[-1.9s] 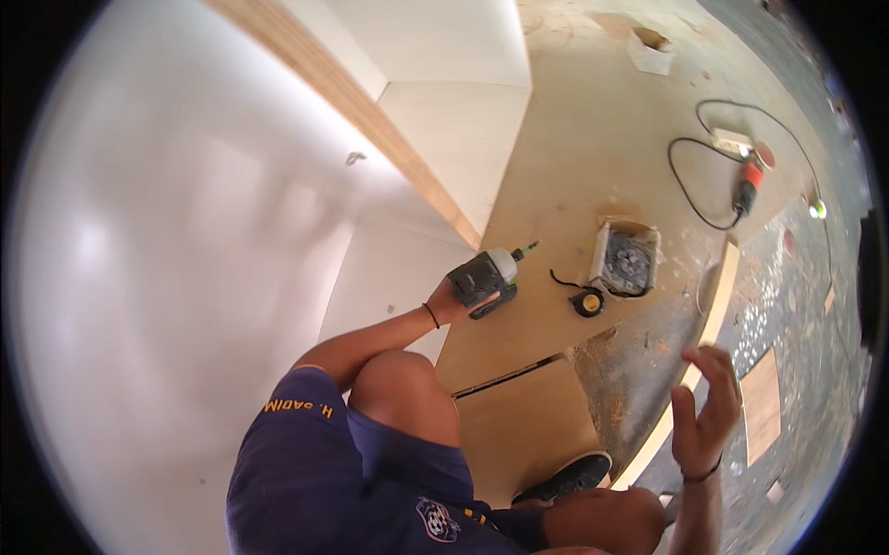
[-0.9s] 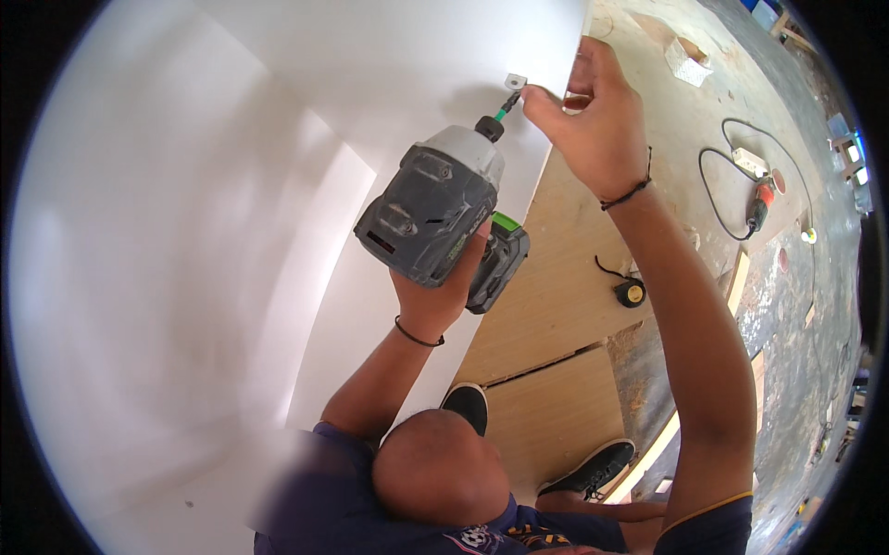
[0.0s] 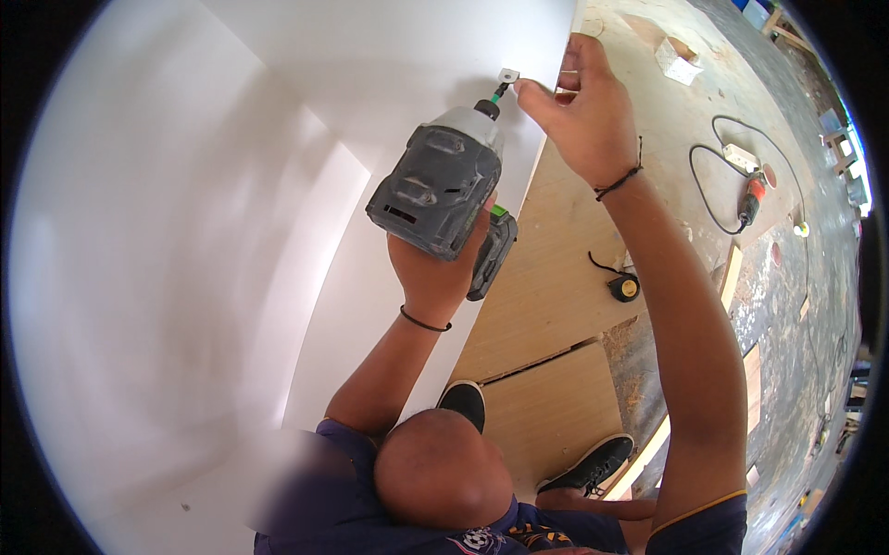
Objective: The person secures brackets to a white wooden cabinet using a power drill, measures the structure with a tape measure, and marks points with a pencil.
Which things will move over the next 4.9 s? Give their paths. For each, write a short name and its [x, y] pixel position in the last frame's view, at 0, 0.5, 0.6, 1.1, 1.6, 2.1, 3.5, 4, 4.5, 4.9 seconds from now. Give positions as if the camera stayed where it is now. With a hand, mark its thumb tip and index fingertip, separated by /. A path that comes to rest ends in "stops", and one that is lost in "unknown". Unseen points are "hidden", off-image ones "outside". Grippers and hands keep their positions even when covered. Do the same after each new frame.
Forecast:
black and green cordless drill: [444, 187] [450, 191] [446, 187] [452, 190] [444, 194] [437, 208] [647, 379] [675, 392] [654, 375] [656, 372]
small metal angle bracket: [508, 75] [508, 75] [508, 75] [508, 75] [508, 75] [499, 92] hidden hidden hidden hidden
left hand: [493, 209]/[450, 184] [495, 203]/[472, 183] [494, 202]/[473, 182] [505, 206]/[470, 183] [491, 210]/[456, 186] [475, 219]/[458, 194] [635, 392]/[651, 357] [614, 409]/[642, 373] [603, 392]/[628, 361] [593, 371]/[617, 341]
right hand: [522, 84]/[555, 46] [523, 82]/[559, 55] [523, 83]/[559, 56] [519, 82]/[559, 53] [523, 87]/[568, 32] [517, 101]/[494, 70] [699, 357]/[654, 332] [671, 399]/[674, 379] [643, 382]/[660, 367] [641, 385]/[661, 366]

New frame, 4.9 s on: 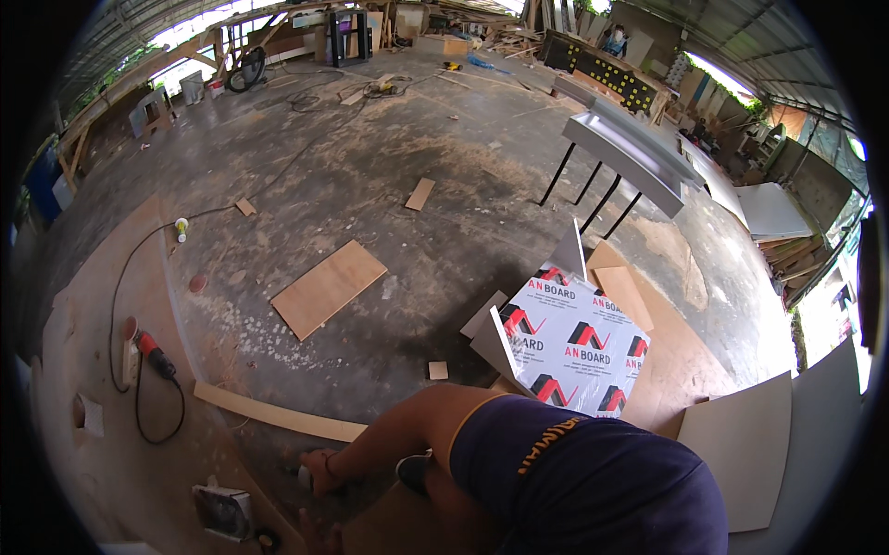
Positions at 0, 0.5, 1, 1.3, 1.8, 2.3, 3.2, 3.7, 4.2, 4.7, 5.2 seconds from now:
black and green cordless drill: [307, 479] [310, 474] [308, 468] [311, 465] [311, 472] [314, 475] [361, 454] stops
right hand: [320, 498]/[303, 466] [316, 495]/[298, 461] [313, 488]/[295, 462] [317, 488]/[298, 458] [318, 491]/[287, 457] [321, 498]/[302, 469] [350, 453]/[341, 438] [350, 450]/[340, 435] [351, 453]/[335, 432] [343, 431]/[341, 433] [348, 470]/[332, 464]

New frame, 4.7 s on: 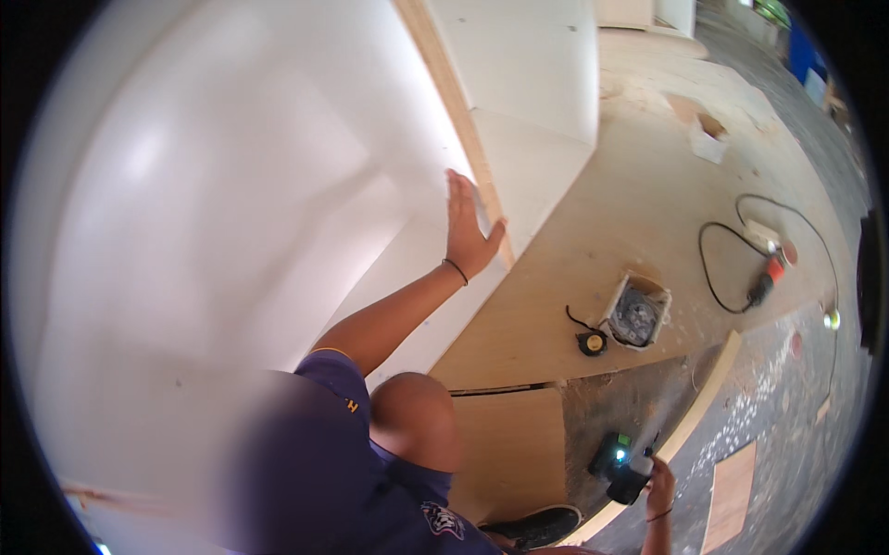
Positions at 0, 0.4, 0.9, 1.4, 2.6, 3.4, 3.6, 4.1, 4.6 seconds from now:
black and green cordless drill: [624, 469] [624, 463] [624, 455] [630, 415] [248, 447] [263, 453] [256, 458] [241, 448] [250, 469]
left hand: [501, 224]/[460, 176] [313, 342]/[260, 303] [196, 455]/[204, 470] [189, 465]/[205, 481] [229, 489]/[231, 491] [223, 488]/[230, 494] [227, 493]/[229, 495] [220, 490]/[223, 491] [224, 497]/[227, 499]
right hand: [648, 466]/[645, 457] [612, 446]/[622, 429] [587, 404]/[592, 383] [588, 400]/[595, 375] [257, 475]/[255, 463] [274, 487]/[262, 453] [263, 481]/[250, 457] [247, 470]/[236, 450] [253, 483]/[239, 462]

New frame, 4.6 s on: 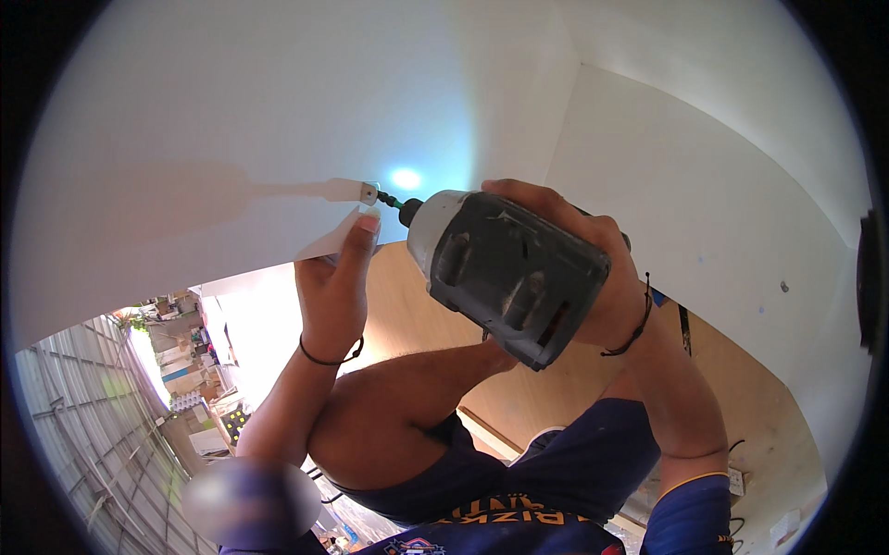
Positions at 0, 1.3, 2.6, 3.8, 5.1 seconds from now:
black and green cordless drill: [507, 271] [544, 247] [619, 0] outside outside
small metal angle bracket: [368, 193] [368, 193] [377, 280] [782, 206] [782, 206]
left hand: [363, 218]/[363, 206] [399, 224]/[446, 215] [343, 321]/[380, 310] [354, 314]/[413, 291] [368, 310]/[409, 285]
right hand: [490, 316]/[483, 207] [512, 291]/[514, 208] outside stops

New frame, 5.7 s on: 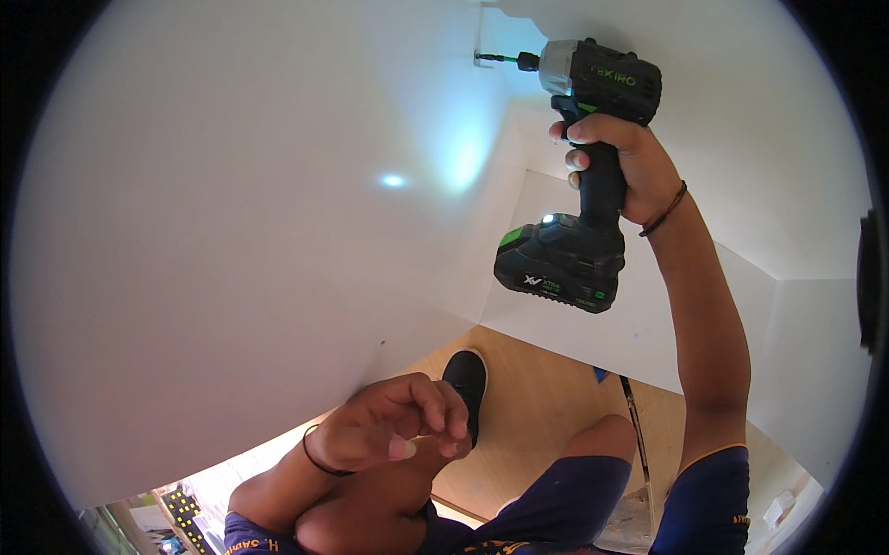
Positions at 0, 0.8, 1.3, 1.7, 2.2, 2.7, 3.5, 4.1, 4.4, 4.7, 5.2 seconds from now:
black and green cordless drill: [594, 139] [606, 132] [607, 130] [614, 141] [665, 264] [665, 269] [668, 288] stops
small metal angle bracket: [482, 58] [482, 58] [482, 58] [482, 58] [604, 179] [645, 188] hidden hidden hidden hidden hidden
left hand: [407, 450]/[434, 424] [411, 445]/[436, 414] [429, 428]/[454, 389] [425, 433]/[454, 384] [384, 401]/[424, 371] [376, 399]/[412, 379] [358, 396]/[362, 340] [335, 366]/[364, 304] [324, 360]/[359, 310] [331, 367]/[344, 320] [441, 88]/[442, 34]
right hand: [576, 132]/[559, 111] [583, 125]/[567, 106] [580, 126]/[565, 107] [585, 133]/[570, 110] [635, 271]/[648, 246] [639, 266]/[652, 250] [650, 461]/[661, 452] [590, 457]/[615, 447] [586, 455]/[614, 447] [586, 454]/[616, 450] [587, 461]/[622, 453]

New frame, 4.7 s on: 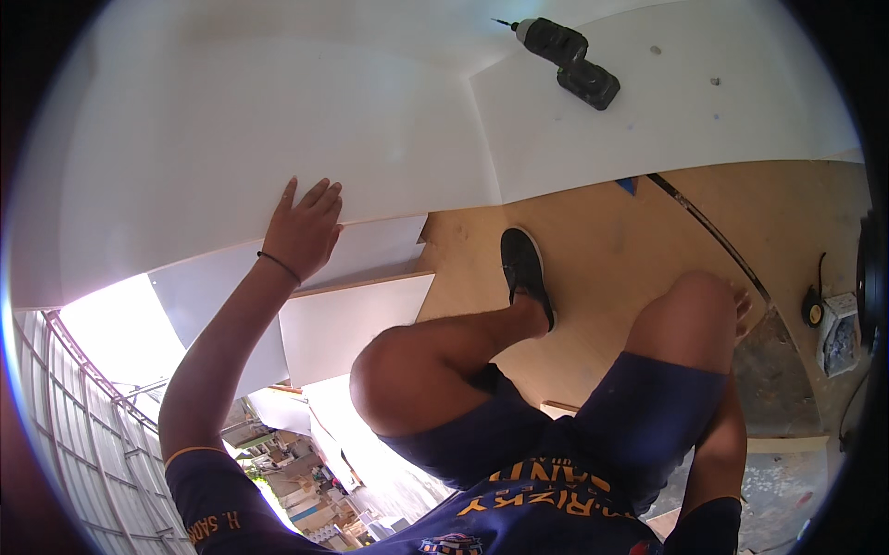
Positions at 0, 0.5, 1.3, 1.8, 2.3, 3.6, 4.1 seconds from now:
black and yellow tape measure: [813, 308] [813, 308] [813, 308] [813, 295] [729, 245] [434, 289] [397, 190]
left hand: [335, 224]/[335, 198] [329, 79]/[315, 59] [351, 161]/[331, 120] [411, 345]/[410, 305] [476, 356]/[472, 297] [500, 316]/[500, 267] [464, 221]/[448, 163]
right hand: [700, 307]/[726, 288] [697, 310]/[732, 286] [680, 302]/[718, 276] [794, 300]/[807, 282] [728, 249]/[737, 204] [706, 306]/[762, 210] [458, 208]/[468, 190]

